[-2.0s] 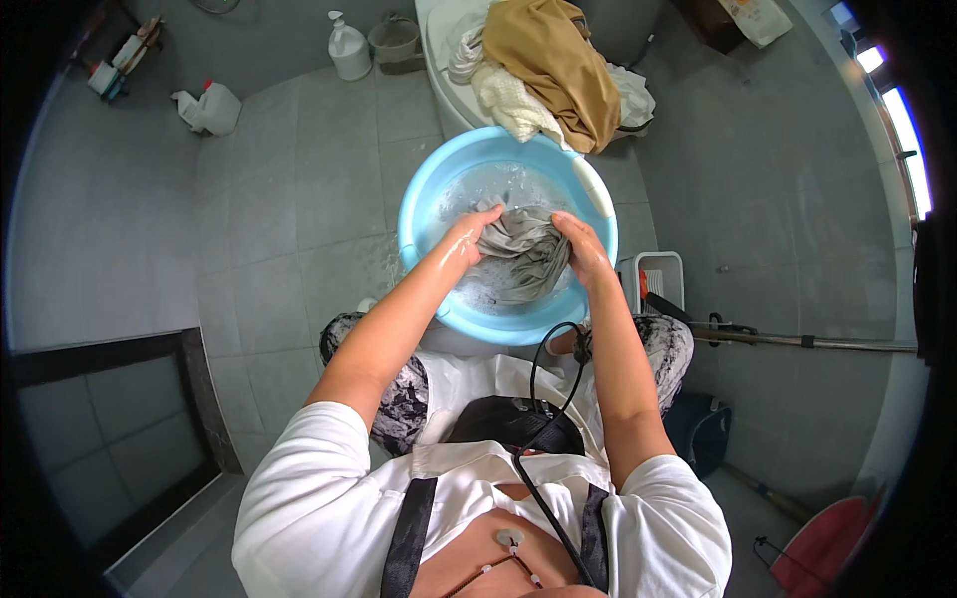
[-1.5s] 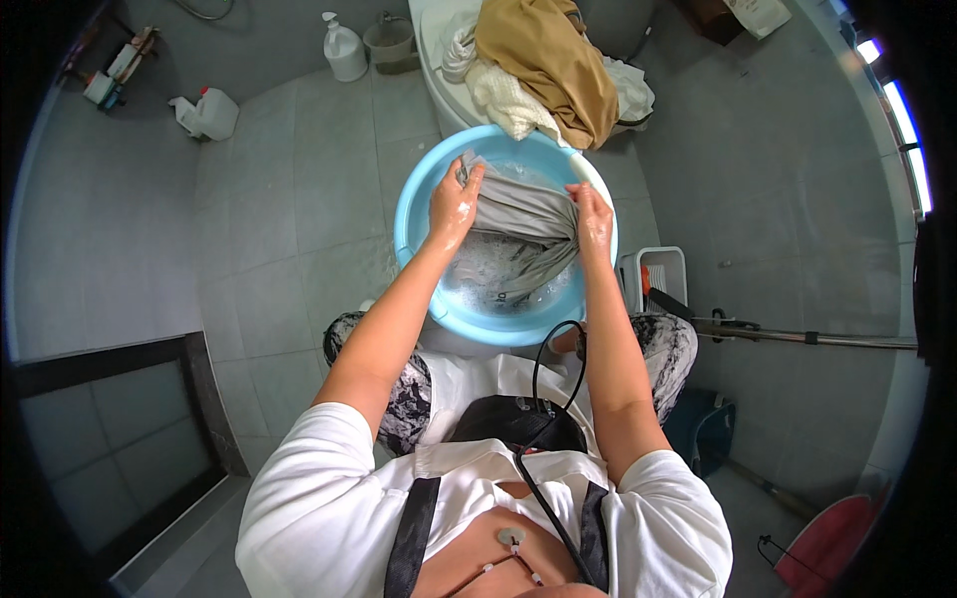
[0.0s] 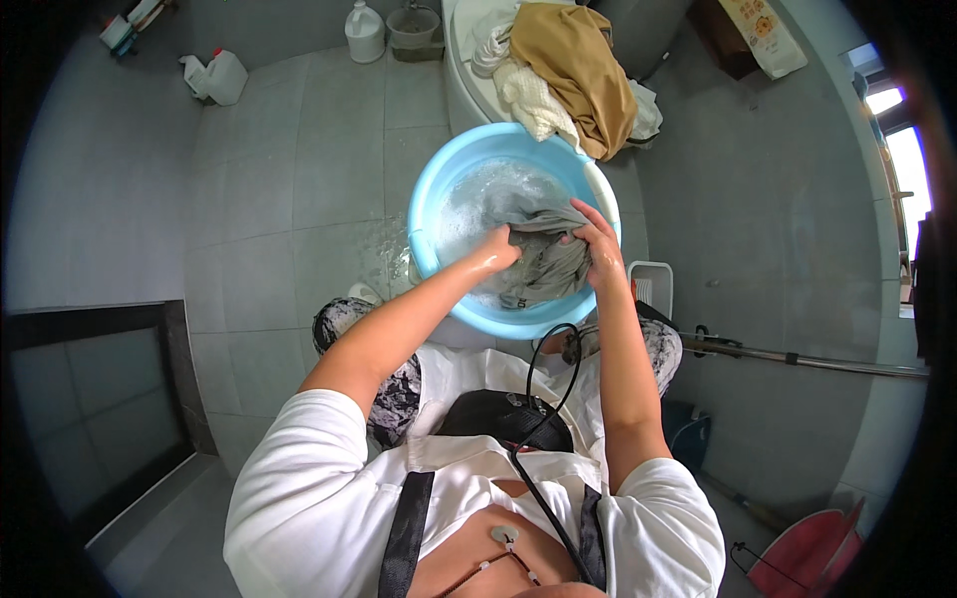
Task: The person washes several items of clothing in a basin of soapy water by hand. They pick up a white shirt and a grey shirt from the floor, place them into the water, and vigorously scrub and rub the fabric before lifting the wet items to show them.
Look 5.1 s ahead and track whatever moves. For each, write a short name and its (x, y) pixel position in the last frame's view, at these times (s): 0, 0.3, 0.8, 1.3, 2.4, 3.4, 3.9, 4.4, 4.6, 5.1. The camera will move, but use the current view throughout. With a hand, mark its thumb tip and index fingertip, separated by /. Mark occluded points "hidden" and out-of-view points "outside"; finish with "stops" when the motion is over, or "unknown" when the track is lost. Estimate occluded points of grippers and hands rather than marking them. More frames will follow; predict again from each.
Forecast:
grey shirt: (546, 254) (553, 225) (530, 251) (517, 257) (489, 247) (494, 239) (502, 248) (496, 257) (510, 246) (525, 236)
left hand: (518, 250)/(511, 229) (512, 262)/(524, 236) (492, 289)/(500, 290) (502, 254)/(513, 251) (484, 184)/(501, 193) (459, 180)/(463, 186) (487, 185)/(510, 191) (488, 191)/(505, 199) (497, 196)/(510, 203) (513, 199)/(525, 204)
right hand: (577, 232)/(571, 202) (592, 207)/(581, 166) (532, 217)/(540, 189) (535, 219)/(538, 203) (477, 228)/(489, 222) (525, 232)/(529, 221) (508, 220)/(513, 199) (499, 210)/(508, 215) (525, 197)/(530, 206) (556, 206)/(553, 192)

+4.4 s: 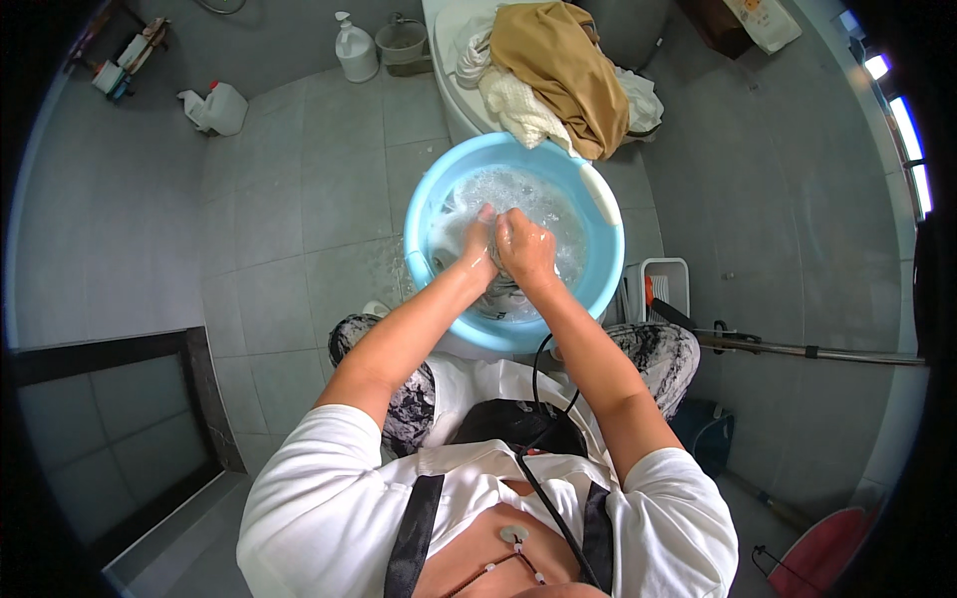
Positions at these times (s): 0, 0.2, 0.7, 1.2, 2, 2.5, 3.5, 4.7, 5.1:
grey shirt: (499, 269) (514, 257) (527, 246) (515, 238) (516, 249) (491, 242) (499, 243) (498, 255) (509, 253)
left hand: (487, 203)/(505, 210) (497, 207)/(511, 213) (511, 210)/(525, 213) (486, 204)/(464, 193) (498, 225)/(497, 215) (479, 181)/(508, 194) (480, 199)/(473, 192) (494, 200)/(510, 208) (494, 194)/(503, 201)
right hand: (496, 223)/(507, 227) (524, 206)/(531, 215) (555, 213)/(551, 198) (556, 224)/(574, 183) (545, 230)/(547, 219) (486, 254)/(494, 209) (512, 231)/(517, 198) (486, 235)/(498, 227) (526, 207)/(534, 208)

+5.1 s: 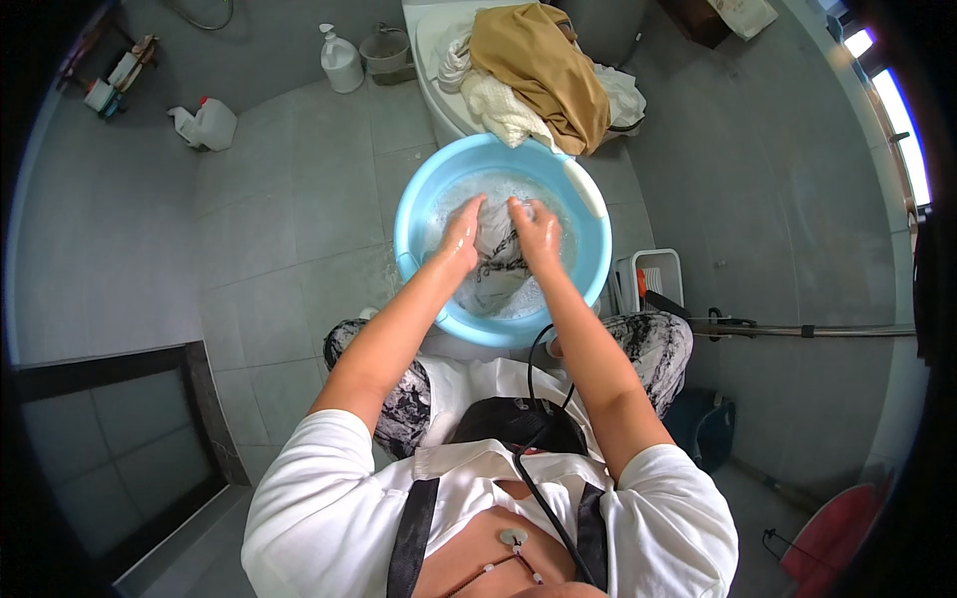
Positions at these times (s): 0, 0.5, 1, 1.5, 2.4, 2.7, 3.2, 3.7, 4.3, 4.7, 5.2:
grey shirt: (499, 251) (496, 235) (487, 234) (492, 240) (542, 243) (529, 251) (518, 236) (515, 228) (489, 235) (506, 246) (491, 237)
left hand: (481, 194)/(491, 201) (476, 221)/(461, 193) (465, 219)/(472, 219) (458, 216)/(462, 217) (535, 260)/(539, 258) (515, 235)/(520, 211) (495, 211)/(497, 187) (477, 211)/(484, 202) (462, 205)/(454, 188) (470, 196)/(476, 196) (462, 188)/(492, 191)
right hand: (513, 205)/(522, 206) (533, 188)/(522, 176) (474, 227)/(500, 203) (510, 241)/(513, 226) (570, 208)/(554, 202) (539, 232)/(542, 226) (523, 238)/(532, 208) (541, 234)/(523, 202) (513, 252)/(514, 247) (528, 238)/(503, 217) (506, 257)/(505, 206)

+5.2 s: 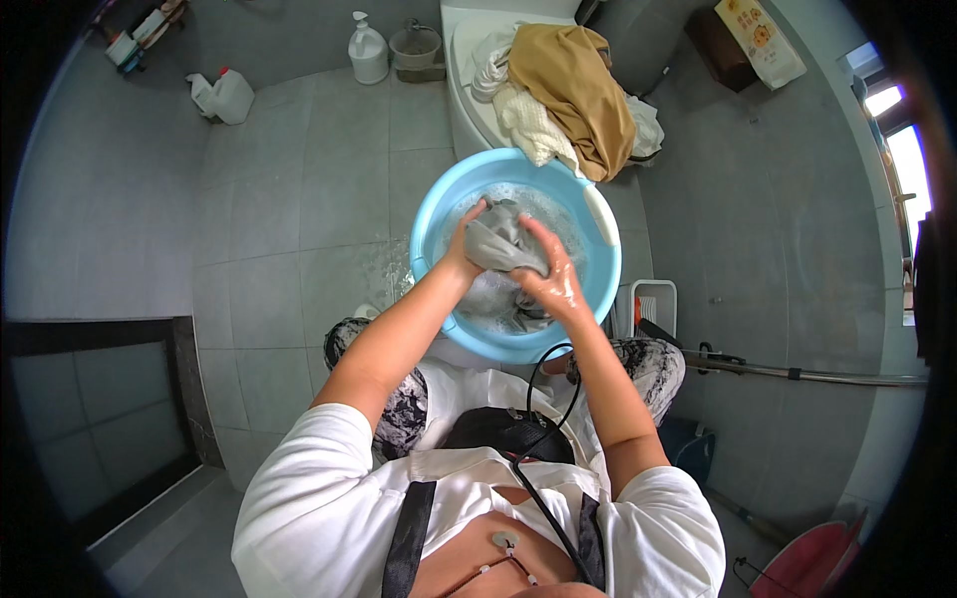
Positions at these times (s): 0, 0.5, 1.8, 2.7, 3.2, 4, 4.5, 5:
grey shirt: (505, 251) (524, 263) (515, 261) (511, 267) (502, 253) (497, 260) (508, 265) (513, 245)
left hand: (482, 198)/(510, 205) (502, 213)/(505, 219) (482, 208)/(483, 204) (493, 207)/(512, 218) (474, 205)/(475, 206) (489, 199)/(503, 204) (494, 210)/(506, 221) (478, 211)/(476, 206)
right hand: (521, 272)/(525, 222) (537, 214)/(543, 222) (538, 264)/(543, 250) (527, 221)/(534, 224) (514, 250)/(524, 212) (507, 281)/(494, 252) (520, 227)/(530, 226) (539, 248)/(551, 214)

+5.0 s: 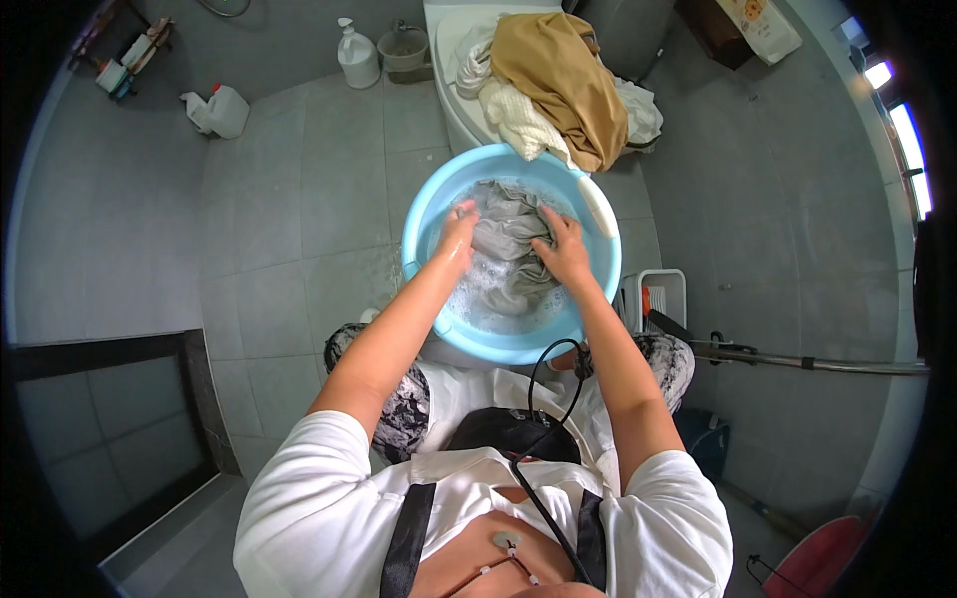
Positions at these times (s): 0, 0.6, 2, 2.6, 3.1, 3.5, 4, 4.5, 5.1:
grey shirt: (511, 242) (516, 253) (514, 244) (506, 253) (496, 249) (503, 263) (502, 244) (508, 262) (502, 257)
left hand: (473, 209)/(472, 205) (489, 209)/(488, 214) (475, 202)/(465, 192) (469, 209)/(465, 206) (489, 195)/(508, 196) (493, 204)/(504, 209) (457, 193)/(474, 196) (471, 205)/(490, 206) (490, 205)/(509, 213)
right hand: (538, 243)/(547, 208) (555, 224)/(548, 213) (559, 253)/(562, 227) (534, 250)/(535, 240) (486, 279)/(490, 255) (513, 215)/(519, 225) (521, 238)/(525, 207) (518, 235)/(520, 221) (505, 226)/(517, 228)

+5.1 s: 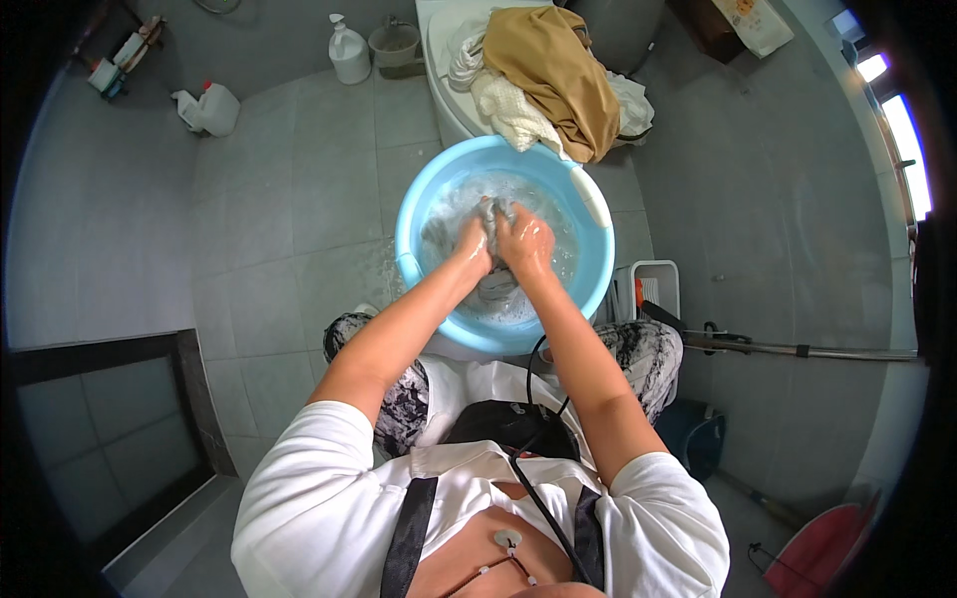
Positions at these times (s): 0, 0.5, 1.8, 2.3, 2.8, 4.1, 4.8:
grey shirt: (495, 247) (517, 227) (502, 251) (508, 226) (493, 259) (494, 225) (493, 233)
left hand: (482, 195)/(500, 203) (461, 186)/(463, 181) (478, 189)/(496, 193) (466, 191)/(441, 176) (469, 241)/(458, 225) (457, 199)/(449, 189) (463, 190)/(487, 198)
right hand: (498, 216)/(508, 217) (552, 217)/(562, 197) (503, 201)/(505, 202) (561, 183)/(552, 178) (513, 237)/(508, 219) (519, 201)/(526, 173) (499, 218)/(486, 190)

